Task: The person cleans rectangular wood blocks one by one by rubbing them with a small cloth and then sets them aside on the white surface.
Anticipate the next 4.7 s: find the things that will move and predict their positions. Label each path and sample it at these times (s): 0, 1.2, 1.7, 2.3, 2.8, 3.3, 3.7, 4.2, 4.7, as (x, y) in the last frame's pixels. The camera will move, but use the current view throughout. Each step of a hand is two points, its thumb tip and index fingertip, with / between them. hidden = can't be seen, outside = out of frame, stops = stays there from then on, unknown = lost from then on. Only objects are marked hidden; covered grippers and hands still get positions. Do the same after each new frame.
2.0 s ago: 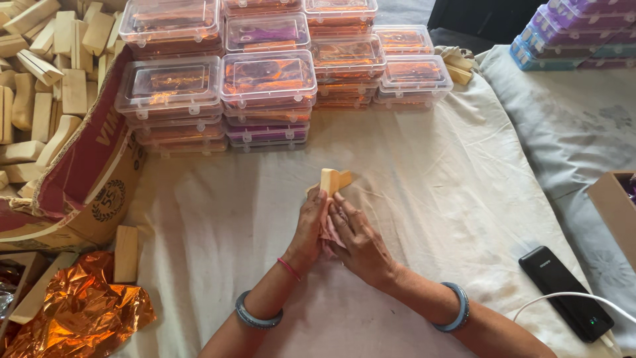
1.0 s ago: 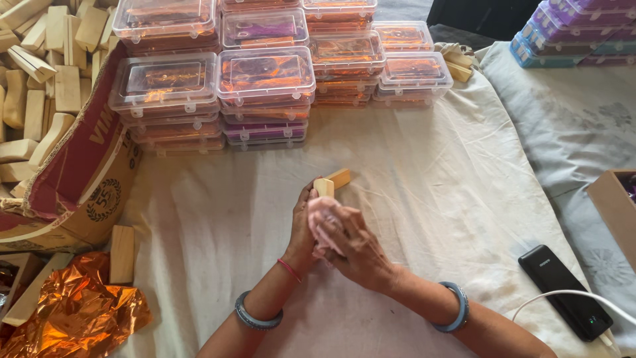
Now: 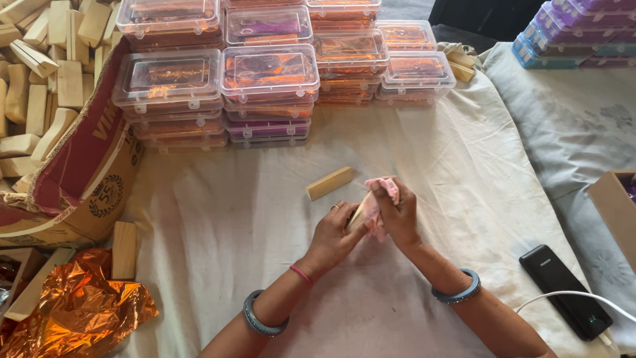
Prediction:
pale curved wood block: (362, 213) (336, 196) (346, 225) (286, 168) (258, 187) stops
tan slotted wood block: (330, 183) (330, 183) (330, 183) (330, 183) (330, 183) (340, 196) (341, 197) (341, 196) (328, 201)
small pink cloth: (381, 202) (339, 238) (361, 206) (378, 189) (370, 183) (371, 177) (360, 181) (362, 180) (352, 184)
left hand: (364, 216)/(362, 210) (324, 191)/(338, 194) (341, 198)/(362, 208) (296, 184)/(285, 163) (299, 191)/(289, 165) (330, 203)/(329, 192) (335, 215)/(334, 192) (337, 216)/(335, 195) (336, 208)/(332, 184)
right hand: (375, 185)/(371, 185) (336, 244)/(332, 227) (360, 200)/(357, 184) (370, 183)/(383, 161) (361, 197)/(374, 171) (375, 188)/(373, 172) (360, 198)/(356, 182) (362, 193)/(358, 181) (354, 200)/(346, 187)

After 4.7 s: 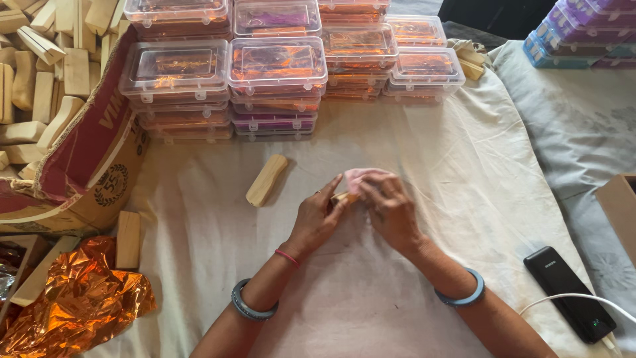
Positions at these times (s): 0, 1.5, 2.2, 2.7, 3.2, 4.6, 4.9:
small pink cloth: (362, 181) (354, 193) (360, 192) (356, 192) (357, 191) (361, 191) (350, 193)
left hand: (345, 204)/(342, 179) (347, 210)/(344, 190) (355, 206)/(344, 186) (348, 210)/(340, 190) (346, 205)/(343, 186) (329, 186)/(343, 188) (330, 186)/(348, 190)
right hand: (364, 197)/(356, 183) (355, 213)/(345, 196) (364, 204)/(356, 189) (354, 215)/(342, 203) (358, 207)/(349, 193) (362, 208)/(350, 192) (350, 219)/(338, 209)

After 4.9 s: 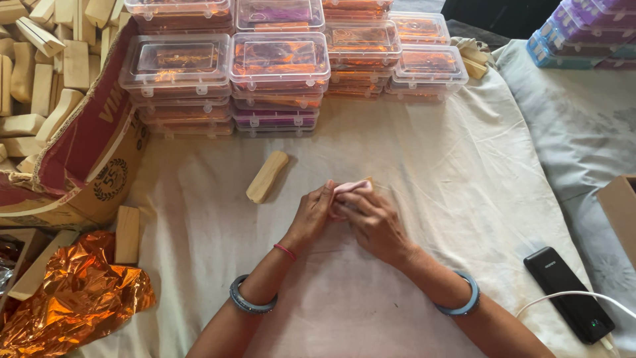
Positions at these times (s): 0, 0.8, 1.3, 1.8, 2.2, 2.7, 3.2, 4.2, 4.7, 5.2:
small pink cloth: (351, 191) (372, 202) (364, 188) (367, 194) (364, 193) (351, 192) (372, 191) (373, 200) (369, 209) (369, 194)
left hand: (331, 183)/(348, 188) (341, 203)/(346, 185) (347, 205)/(337, 168) (346, 207)/(339, 162) (344, 208)/(334, 160) (344, 206)/(334, 159) (345, 206)/(340, 167) (343, 204)/(334, 161) (345, 196)/(330, 158) (352, 202)/(334, 155)
right hand: (350, 216)/(338, 206) (372, 193)/(368, 183) (364, 202)/(354, 189) (368, 197)/(360, 184) (364, 198)/(358, 186) (352, 221)/(335, 205) (377, 195)/(369, 194) (372, 196)/(366, 177) (358, 208)/(361, 186) (373, 202)/(367, 184)

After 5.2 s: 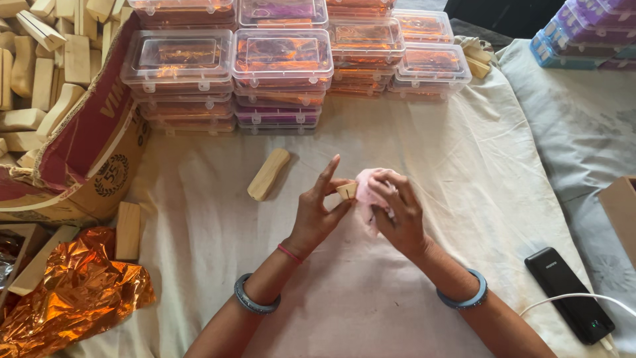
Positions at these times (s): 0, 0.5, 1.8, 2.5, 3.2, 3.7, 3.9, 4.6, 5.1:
small pink cloth: (371, 193) (364, 209) (355, 209) (387, 197) (381, 193) (362, 185) (367, 194) (353, 202) (378, 200)
left hand: (354, 201)/(336, 154) (357, 209)/(349, 159) (351, 206)/(350, 183) (340, 185)/(341, 183) (344, 188)/(352, 190) (346, 186)/(355, 192) (337, 183)/(348, 183) (331, 182)/(345, 180) (344, 189)/(355, 187)
right hand: (374, 201)/(369, 183) (361, 208)/(354, 192) (354, 214)/(349, 201) (390, 180)/(384, 167) (382, 185)/(381, 166) (358, 208)/(347, 189) (370, 195)/(361, 175) (355, 209)/(343, 193) (366, 190)/(370, 172)

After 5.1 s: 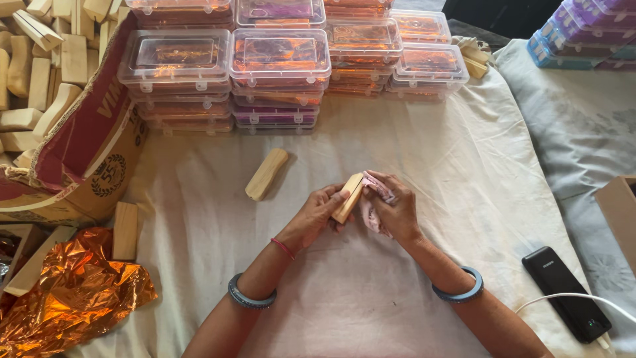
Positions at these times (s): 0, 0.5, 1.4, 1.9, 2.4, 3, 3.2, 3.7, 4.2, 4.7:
tan slotted wood block: (348, 198) (342, 186) (352, 192) (311, 172) (339, 201) (341, 203) (342, 196) (331, 195) (334, 208) (334, 187)
small pink cloth: (376, 200) (354, 210) (373, 224) (364, 213) (364, 205) (359, 206) (346, 215) (367, 203) (352, 193) (336, 210)
left hand: (342, 188)/(353, 187) (336, 185)/(344, 174) (358, 204)/(351, 171) (315, 183)/(309, 159) (333, 183)/(349, 190) (337, 183)/(353, 190) (335, 181)/(354, 188) (322, 177)/(338, 187) (331, 181)/(350, 181) (324, 177)/(351, 192)
right hand: (364, 189)/(368, 172) (351, 215)/(344, 196) (362, 193)/(361, 200) (363, 194)/(364, 188) (366, 192)/(366, 178) (357, 199)/(358, 187) (342, 221)/(342, 207) (366, 198)/(363, 189) (349, 218)/(350, 176) (338, 234)/(324, 220)

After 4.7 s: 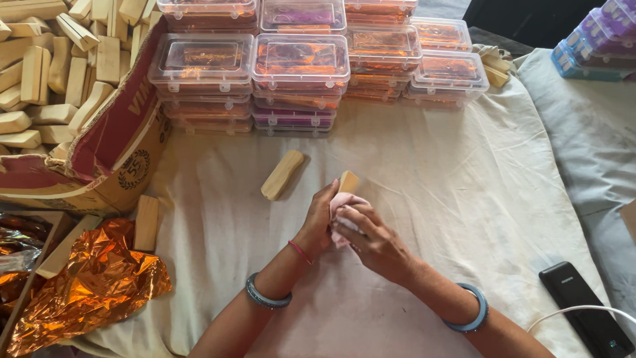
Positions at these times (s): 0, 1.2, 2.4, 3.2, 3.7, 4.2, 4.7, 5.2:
tan slotted wood block: (345, 191) (345, 208) (347, 203) (346, 203) (354, 206) (346, 196) (346, 206) (350, 199)
small pink cloth: (346, 213) (368, 191) (368, 189) (358, 197) (386, 192) (362, 200) (368, 190) (376, 194)
left hand: (335, 181)/(362, 196) (337, 179)/(358, 174) (339, 180)/(361, 171) (332, 178)/(362, 179) (344, 182)/(367, 189) (330, 177)/(358, 179) (337, 179)/(368, 178) (347, 185)/(354, 179)
right hand: (347, 237)/(334, 222) (362, 215)/(354, 196) (359, 216)/(355, 195) (351, 221)/(347, 206) (385, 192)/(381, 180) (352, 223)/(344, 203) (359, 216)/(353, 198) (371, 207)/(366, 192)

